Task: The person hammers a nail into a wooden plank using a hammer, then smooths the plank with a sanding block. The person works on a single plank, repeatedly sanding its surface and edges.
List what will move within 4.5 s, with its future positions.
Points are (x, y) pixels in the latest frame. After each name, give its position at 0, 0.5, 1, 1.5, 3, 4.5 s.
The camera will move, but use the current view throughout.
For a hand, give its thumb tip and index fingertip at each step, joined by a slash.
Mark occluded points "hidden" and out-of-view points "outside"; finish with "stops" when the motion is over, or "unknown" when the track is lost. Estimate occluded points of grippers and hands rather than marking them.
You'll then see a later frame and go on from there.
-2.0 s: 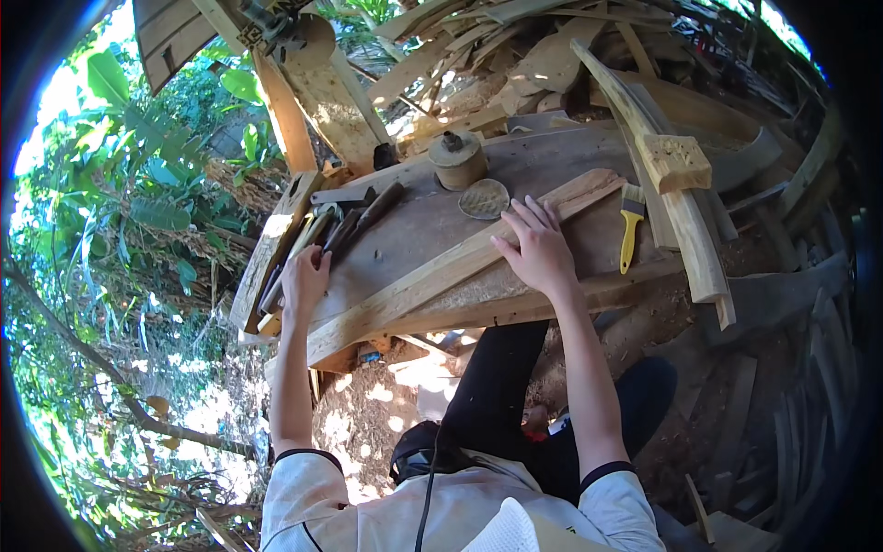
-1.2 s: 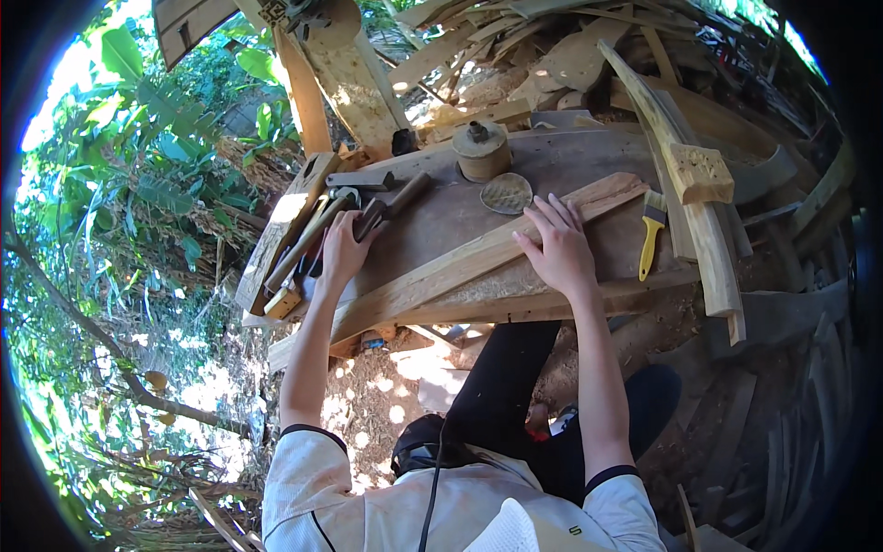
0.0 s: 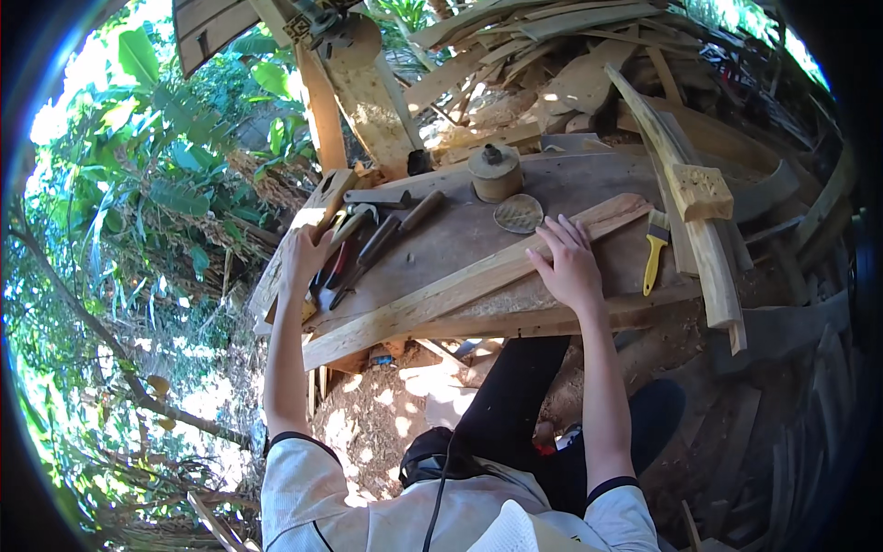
claw hammer with wooden handle: (335, 237) (322, 253) (322, 253) (334, 241) (612, 406) (631, 408)
left hand: (330, 229)/(317, 232) (417, 240)/(405, 226) (397, 230)/(387, 218) (345, 249)/(324, 256) (325, 256)/(315, 251) (367, 251)/(359, 227)
right hand: (532, 251)/(543, 227) (579, 225)/(587, 214) (641, 361)/(642, 348) (645, 384)/(643, 374) (642, 385)/(641, 372) (612, 402)/(609, 389)

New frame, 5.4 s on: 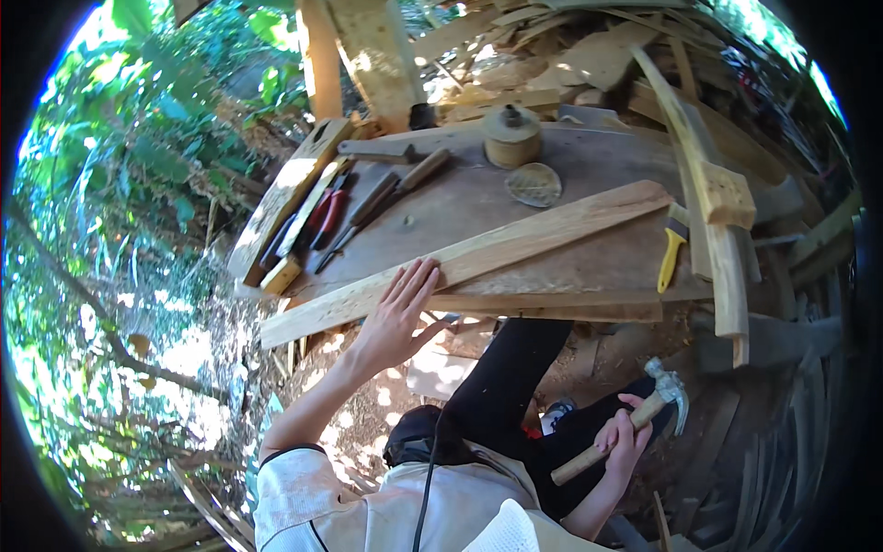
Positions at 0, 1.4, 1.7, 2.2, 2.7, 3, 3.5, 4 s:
claw hammer with wooden handle: (628, 428) (624, 421) (623, 422) (616, 417) (608, 420) (603, 415) (591, 387) (614, 317)
small metal nail: hidden hidden hidden (437, 194) (564, 203) (574, 205) (577, 220) (578, 222)
dark-handled chisel: (359, 218) hidden (357, 176) (350, 206) stops
wooden-handled screwdriver: (408, 184) (403, 173) (406, 178) (432, 171) stops
left hand: (444, 323)/(437, 267) (383, 203)/(382, 196) (394, 203)/(388, 197) (439, 187)/(440, 184) (556, 198)/(569, 196) (564, 206)/(573, 201) (572, 218)/(571, 211) (574, 220)/(575, 214)
right hand: (623, 411)/(622, 397) (619, 404)/(617, 389) (619, 406)/(618, 390) (612, 403)/(612, 388) (600, 408)/(599, 393) (591, 402)/(587, 389) (590, 381)/(578, 361) (616, 295)/(601, 277)

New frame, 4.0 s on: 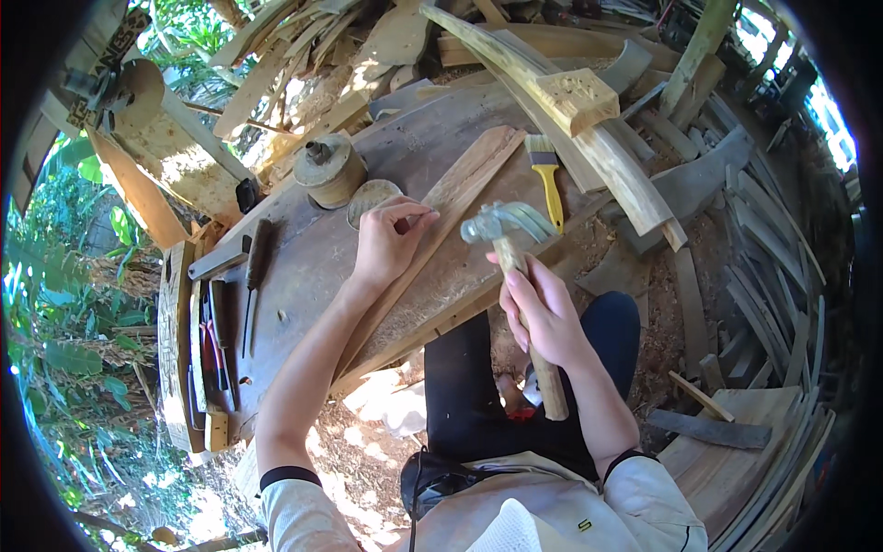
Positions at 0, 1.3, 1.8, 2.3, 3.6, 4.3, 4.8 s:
claw hammer with wooden handle: (523, 293) (492, 252) (495, 267) (490, 258) (502, 257) stops
right hand: (511, 273)/(488, 261) (462, 222)/(470, 238) (465, 235)/(477, 252) (454, 224)/(466, 239) (473, 214)/(477, 237) (475, 214)/(475, 233) (472, 214)/(470, 232)

